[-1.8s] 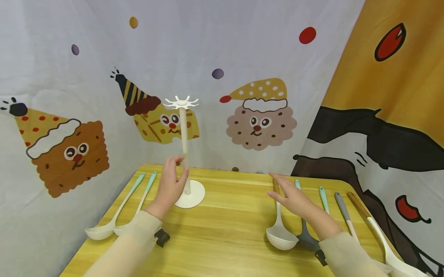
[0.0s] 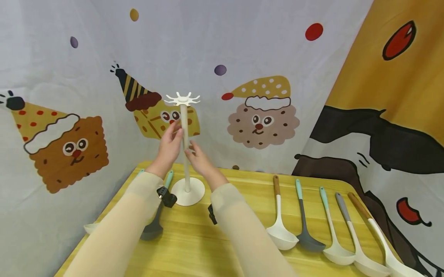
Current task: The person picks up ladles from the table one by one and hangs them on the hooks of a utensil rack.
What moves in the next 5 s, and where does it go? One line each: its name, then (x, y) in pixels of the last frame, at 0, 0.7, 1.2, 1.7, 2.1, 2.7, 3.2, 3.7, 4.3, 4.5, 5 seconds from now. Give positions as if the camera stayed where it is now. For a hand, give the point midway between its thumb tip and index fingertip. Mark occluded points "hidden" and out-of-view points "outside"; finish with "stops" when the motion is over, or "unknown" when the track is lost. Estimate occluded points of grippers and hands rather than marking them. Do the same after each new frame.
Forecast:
white utensil rack with hooks: (186, 148) (186, 149) (188, 150) (192, 151) (197, 152) (206, 156) (214, 159) (224, 161) (235, 166) (238, 168) (240, 169)
left hand: (181, 122) (185, 125) (187, 126) (191, 127) (197, 128) (207, 131) (217, 133) (227, 136) (240, 141) (243, 142) (246, 143)
right hand: (189, 144) (186, 146) (187, 147) (192, 148) (197, 149) unknown

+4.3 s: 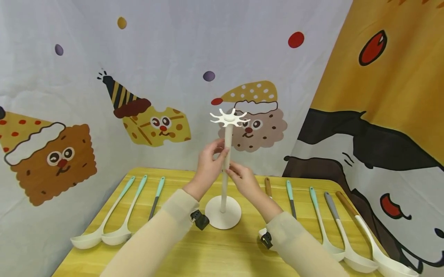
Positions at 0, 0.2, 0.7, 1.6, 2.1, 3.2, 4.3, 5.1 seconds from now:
white ladle with wooden handle: (268, 190) (268, 190) (268, 190) (268, 190) (268, 190) (268, 190) (271, 215) (269, 198)
left hand: (230, 144) (233, 146) (236, 146) (231, 142) (235, 111) (244, 121) (243, 122) (242, 125)
right hand: (225, 165) (228, 167) (230, 168) (237, 169) (254, 184) (269, 196) (272, 204) (270, 186)

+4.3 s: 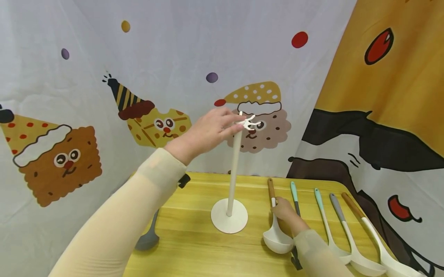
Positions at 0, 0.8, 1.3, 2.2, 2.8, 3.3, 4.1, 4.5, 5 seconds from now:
white ladle with wooden handle: (275, 217) (273, 199) (274, 192) (274, 173) (271, 170) (269, 167) (263, 167) (262, 168) (258, 168)
right hand: (276, 205) (274, 187) (275, 182) (275, 171) (273, 167) (270, 165) (264, 165) (263, 166) (259, 168)

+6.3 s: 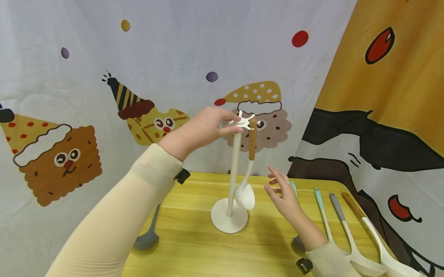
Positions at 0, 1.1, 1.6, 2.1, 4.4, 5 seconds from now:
dark gray ladle with mint handle: (298, 231) (298, 231) (298, 231) (298, 231) (299, 216) (295, 199)
right hand: (268, 177) (295, 193) (297, 200) (298, 204) (302, 207) (295, 193)

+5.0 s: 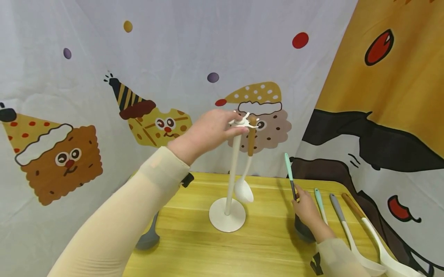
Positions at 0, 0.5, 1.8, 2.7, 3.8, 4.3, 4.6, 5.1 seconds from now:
dark gray ladle with mint handle: (296, 199) (288, 192) (278, 173) (271, 169) (267, 168) (266, 169) (262, 169) (258, 170)
right hand: (295, 193) (288, 187) (278, 173) (272, 171) (268, 170) (266, 170) (262, 171) (258, 173)

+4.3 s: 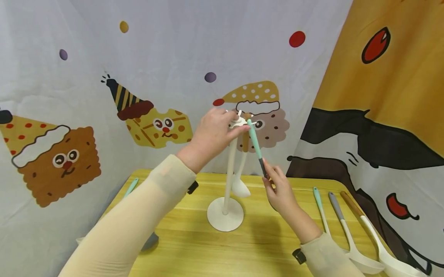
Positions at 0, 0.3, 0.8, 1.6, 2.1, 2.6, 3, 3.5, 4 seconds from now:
dark gray ladle with mint handle: (264, 168) (259, 168) (255, 169) (245, 169) (244, 167) stops
right hand: (264, 170) (260, 170) (256, 172) (249, 178) (247, 181) (257, 183) (266, 187) (287, 190) (303, 192)

